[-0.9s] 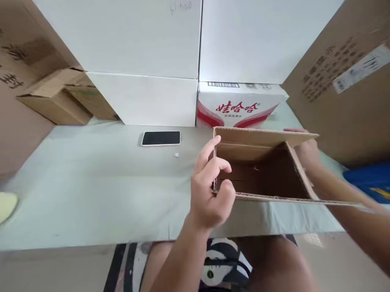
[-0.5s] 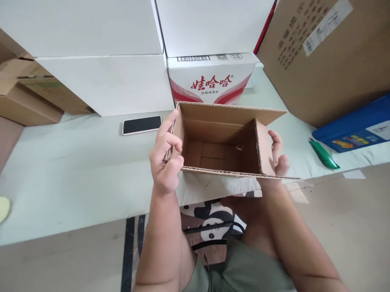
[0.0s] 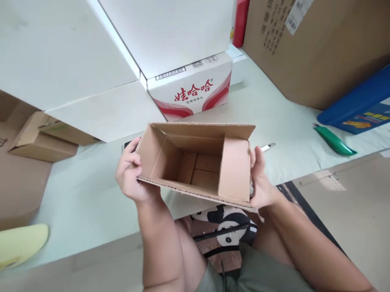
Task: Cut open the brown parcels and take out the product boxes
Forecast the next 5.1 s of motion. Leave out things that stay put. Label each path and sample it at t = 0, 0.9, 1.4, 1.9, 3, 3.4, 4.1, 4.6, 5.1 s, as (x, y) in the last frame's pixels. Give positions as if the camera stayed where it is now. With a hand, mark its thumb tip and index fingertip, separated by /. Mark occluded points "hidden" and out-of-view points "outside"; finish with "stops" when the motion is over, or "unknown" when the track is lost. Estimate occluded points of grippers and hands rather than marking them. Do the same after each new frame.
open empty brown carton with green print: (195, 164) (245, 93) (257, 76) (243, 60) hidden hidden hidden hidden hidden
taped brown parcel with red and green print: (70, 132) (70, 132) (70, 132) (70, 132) (70, 132) (67, 135) (67, 136) (61, 136) (51, 172)
left hand: (141, 167)/(140, 170) (146, 161)/(153, 159) (143, 163)/(149, 171) (149, 161)/(149, 172) (80, 194)/(84, 206) (71, 201)/(70, 214) (70, 204)/(71, 214) (61, 208)/(68, 216) (27, 231)/(42, 234)

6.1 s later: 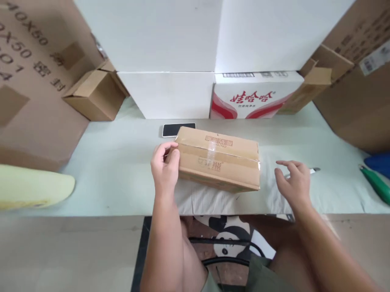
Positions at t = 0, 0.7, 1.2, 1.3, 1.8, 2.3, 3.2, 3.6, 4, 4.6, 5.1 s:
taped brown parcel with red and green print: (218, 159) (243, 157) (270, 170) (270, 171) (279, 173) stops
white utility knife: (310, 172) (274, 165) (318, 166) (324, 165) (382, 186) (350, 203) (351, 213) (344, 209) (339, 204) (346, 203) (353, 203)
left hand: (176, 150)/(176, 146) (210, 149)/(206, 138) (225, 158)/(218, 155) (228, 157)/(220, 152) (237, 160)/(230, 152) (237, 161)/(232, 153) (238, 161)/(233, 154) (240, 161)/(232, 154) (239, 161)/(231, 154) (239, 161)/(231, 154) (236, 162)/(230, 149)
right hand: (277, 166)/(274, 162) (287, 176)/(281, 163) (318, 165)/(316, 156) (314, 163)/(317, 158) outside (315, 183)/(314, 183) (318, 185)/(312, 191) (314, 184)/(307, 189) (319, 180)/(312, 189) (323, 180)/(323, 190) (336, 180)/(327, 190)

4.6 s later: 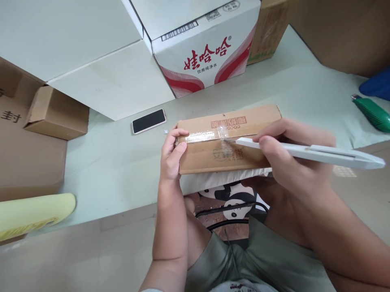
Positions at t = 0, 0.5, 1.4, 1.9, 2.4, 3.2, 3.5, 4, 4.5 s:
taped brown parcel with red and green print: (229, 140) (230, 139) (228, 141) (235, 142) (236, 142) (243, 161) (244, 163) (238, 154) (236, 155)
white utility knife: (308, 152) (313, 151) (298, 153) hidden hidden hidden hidden hidden hidden
white product box: hidden hidden hidden hidden (225, 132) (232, 155) (233, 156) (225, 158) (226, 167)
left hand: (187, 142)/(185, 135) (185, 143)/(183, 130) (189, 145)/(182, 129) (168, 143)/(180, 145) (185, 147)/(179, 141) (197, 162)/(212, 154) (194, 170)/(212, 164) (175, 175)/(176, 162) (159, 173)/(164, 161)
right hand: (260, 139)/(258, 151) (270, 135)/(265, 149) (256, 140)/(255, 151) unknown

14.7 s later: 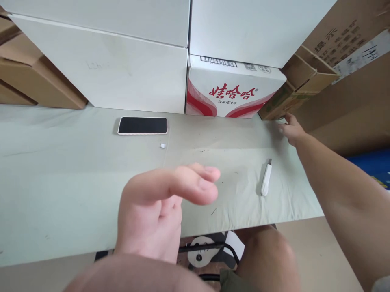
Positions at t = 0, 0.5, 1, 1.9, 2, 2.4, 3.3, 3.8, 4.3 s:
plain brown parcel: (49, 79) (49, 79) (49, 79) (50, 76) (43, 82) (152, 172) (222, 226) (216, 211) (203, 198)

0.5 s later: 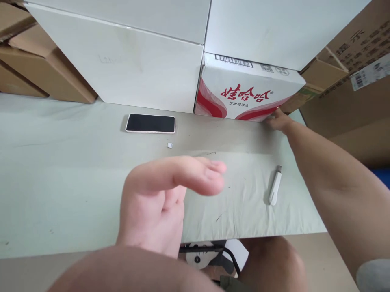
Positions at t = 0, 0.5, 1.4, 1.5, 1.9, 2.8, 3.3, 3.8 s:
plain brown parcel: (56, 71) (56, 71) (62, 70) (55, 75) (156, 173) (232, 238) (226, 221) (211, 206)

